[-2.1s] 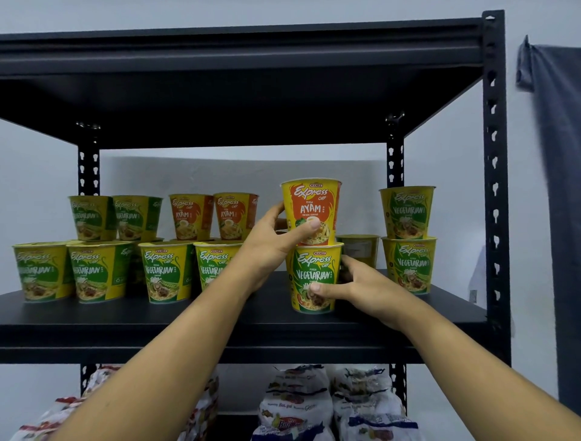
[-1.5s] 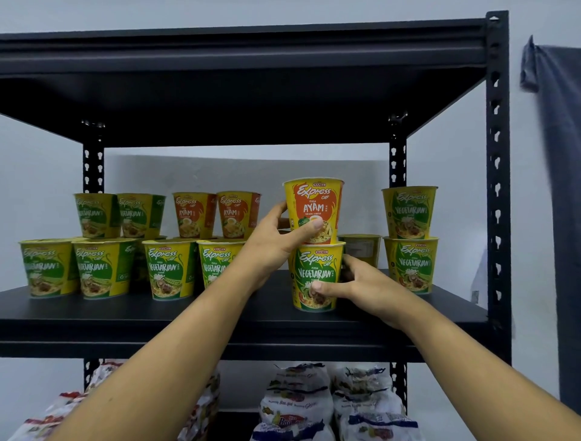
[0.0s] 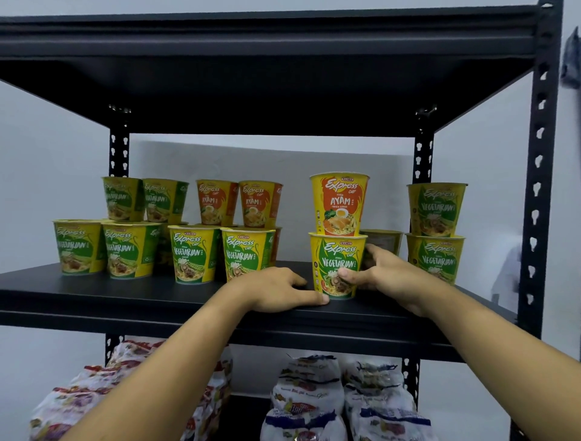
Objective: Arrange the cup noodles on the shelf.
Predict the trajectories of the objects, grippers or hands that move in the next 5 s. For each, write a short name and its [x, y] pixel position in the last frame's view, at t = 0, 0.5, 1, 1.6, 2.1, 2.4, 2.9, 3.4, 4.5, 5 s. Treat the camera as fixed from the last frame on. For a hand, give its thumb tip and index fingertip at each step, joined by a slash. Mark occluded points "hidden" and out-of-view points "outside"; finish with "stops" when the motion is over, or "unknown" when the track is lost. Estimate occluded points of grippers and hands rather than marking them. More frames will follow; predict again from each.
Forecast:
green Vegetarian noodle cup: [338, 266] [331, 256] [326, 254] stops
green Vegetarian noodle cup: [383, 244] [383, 244] [383, 244] [383, 244] [383, 244] [383, 244] [383, 244] [385, 256] [372, 268] [359, 267]
left hand: [331, 294]/[308, 282] [329, 293]/[309, 283] [331, 294]/[310, 283] [330, 294]/[311, 283] [330, 293]/[314, 284] [329, 295]/[323, 289] [347, 291]/[341, 283] [390, 244]/[387, 223] [367, 242]/[369, 225] [343, 282]/[334, 250]
right hand: [335, 276]/[341, 251] [330, 264]/[334, 254] [328, 261]/[337, 249] [329, 259]/[340, 247] [347, 287]/[353, 275] [388, 296]/[387, 287] [389, 297]/[386, 288] [390, 296]/[388, 287] [387, 298]/[396, 297] [372, 274]/[388, 251]

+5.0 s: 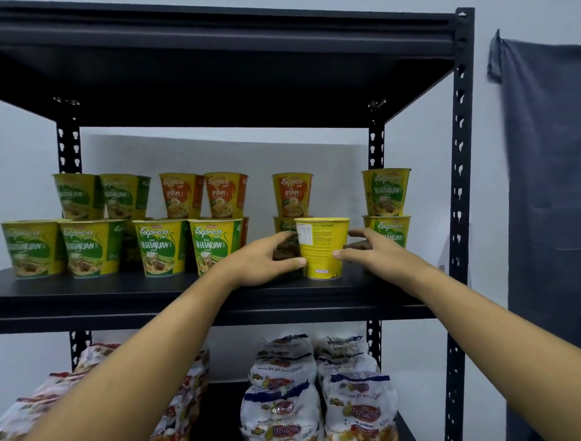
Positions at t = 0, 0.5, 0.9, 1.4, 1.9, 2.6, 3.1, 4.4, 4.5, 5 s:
green Vegetarian noodle cup: [321, 247] [312, 249] [313, 248] [311, 249] [316, 247] [330, 234] [331, 232] [345, 224] stops
left hand: [306, 261]/[299, 234] [307, 270]/[303, 273] [307, 270]/[303, 273] [307, 270]/[303, 274] [308, 269]/[303, 272] [307, 270]/[300, 267] [308, 271]/[300, 267] [316, 270]/[313, 267] [325, 264]/[324, 260] [341, 269]/[337, 268]
right hand: [332, 251]/[346, 231] [322, 260]/[323, 236] [324, 260]/[327, 236] [318, 266]/[334, 235] [320, 256]/[343, 234] [328, 246]/[354, 230] [334, 246]/[359, 225] [341, 272]/[338, 265] [340, 271]/[338, 265] [361, 266]/[369, 260]

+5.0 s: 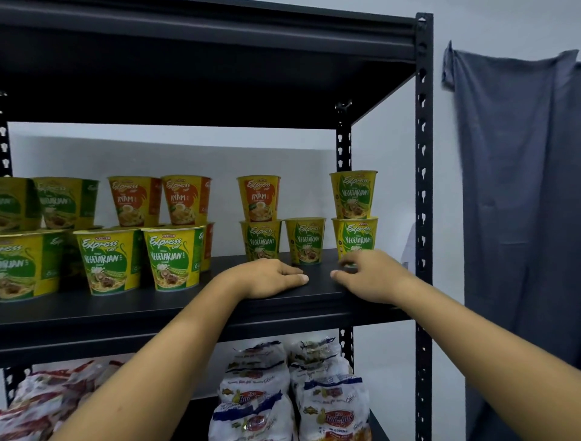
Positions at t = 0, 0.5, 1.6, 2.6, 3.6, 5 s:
green Vegetarian noodle cup: [353, 195] [353, 195] [300, 194] [280, 179] [254, 254] [263, 251]
green Vegetarian noodle cup: [355, 239] [354, 243] [303, 254] [303, 253] [314, 252] [316, 248]
left hand: [310, 275]/[306, 273] [309, 275]/[305, 272] [270, 221]/[276, 222] [298, 181]/[278, 175] [262, 227]/[217, 202] [272, 254]/[253, 232]
right hand: [330, 270]/[338, 263] [341, 239]/[389, 208] [291, 255]/[303, 233] [296, 257]/[306, 234] [303, 255]/[318, 235] [310, 259]/[322, 237]

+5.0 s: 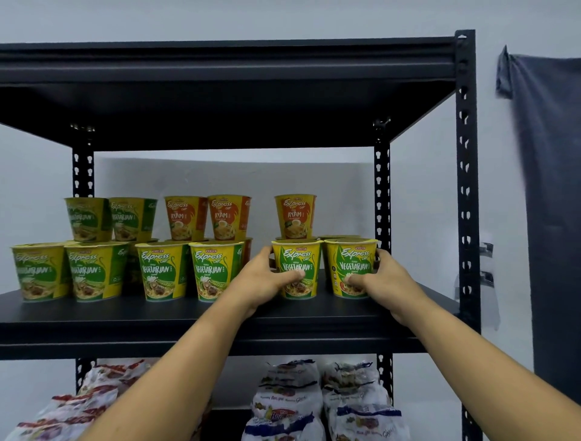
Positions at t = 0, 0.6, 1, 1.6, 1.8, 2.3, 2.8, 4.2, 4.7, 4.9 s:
left hand: [305, 272]/[288, 249] [305, 271]/[288, 250] [304, 272]/[288, 251] [296, 249]/[265, 229] [295, 231]/[268, 214] [306, 224]/[287, 224] [310, 235]/[289, 235] [315, 245]/[268, 226] [307, 280]/[287, 253] [309, 278]/[287, 252]
right hand: [344, 280]/[358, 257] [343, 278]/[356, 258] [343, 279]/[356, 259] [349, 257]/[368, 245] [358, 228]/[371, 214] [328, 224]/[332, 216] [318, 239]/[330, 229] [339, 257]/[372, 227] [346, 278]/[363, 245] [345, 276]/[359, 257]

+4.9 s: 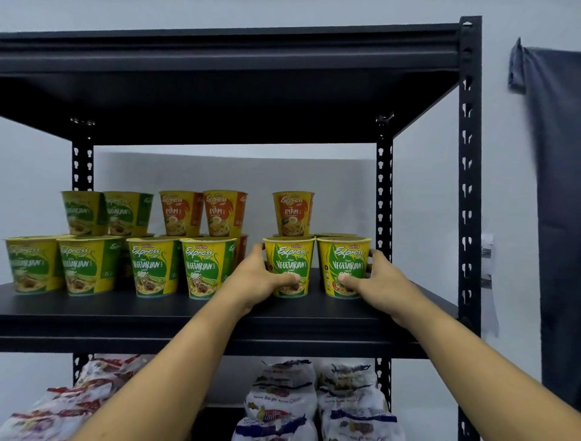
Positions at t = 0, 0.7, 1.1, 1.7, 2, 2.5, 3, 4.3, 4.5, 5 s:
left hand: [301, 277]/[280, 250] [299, 282]/[281, 256] [299, 283]/[282, 257] [297, 280]/[286, 263] [290, 279]/[277, 264] [231, 305]/[232, 297] [152, 310]/[163, 301] [151, 283]/[139, 261] [152, 282]/[141, 260] [153, 275]/[138, 256]
right hand: [339, 276]/[354, 256] [337, 282]/[358, 260] [337, 281]/[357, 259] [339, 280]/[365, 260] [340, 267]/[361, 262] [239, 303]/[247, 306] [203, 301]/[212, 306] [185, 274]/[221, 251] [190, 274]/[219, 252] [189, 269]/[239, 244]

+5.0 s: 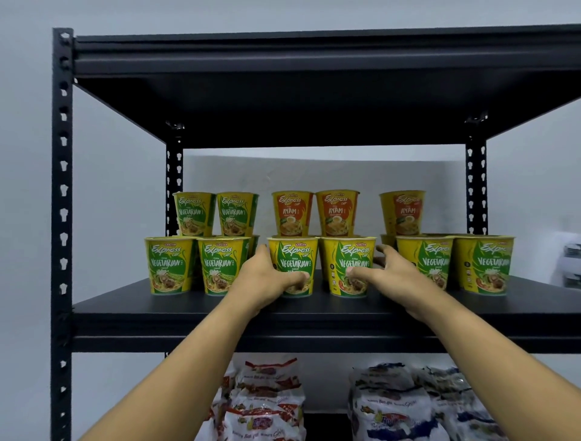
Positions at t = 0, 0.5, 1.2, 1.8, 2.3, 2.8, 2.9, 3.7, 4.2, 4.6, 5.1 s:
green Vegetarian noodle cup: [349, 266] [349, 268] [349, 268] [349, 268] [349, 268] [349, 268] [349, 268] [351, 267] [351, 266] [350, 267] [355, 253]
left hand: [308, 273]/[281, 255] [304, 196]/[281, 168] [298, 209]/[298, 198] [295, 217]/[271, 210] [307, 233]/[288, 224] [309, 233]/[295, 227] [310, 230]/[295, 229] [316, 260]/[272, 232] [305, 268]/[287, 249] [305, 266]/[287, 250] [277, 277]/[267, 258]
right hand: [345, 266]/[373, 242] [343, 198]/[352, 173] [347, 211]/[337, 191] [331, 226]/[349, 217] [326, 235]/[349, 225] [338, 230]/[350, 226] [337, 230]/[351, 228] [342, 283]/[358, 250] [343, 281]/[362, 245] [342, 270]/[384, 235] [307, 280]/[302, 257]

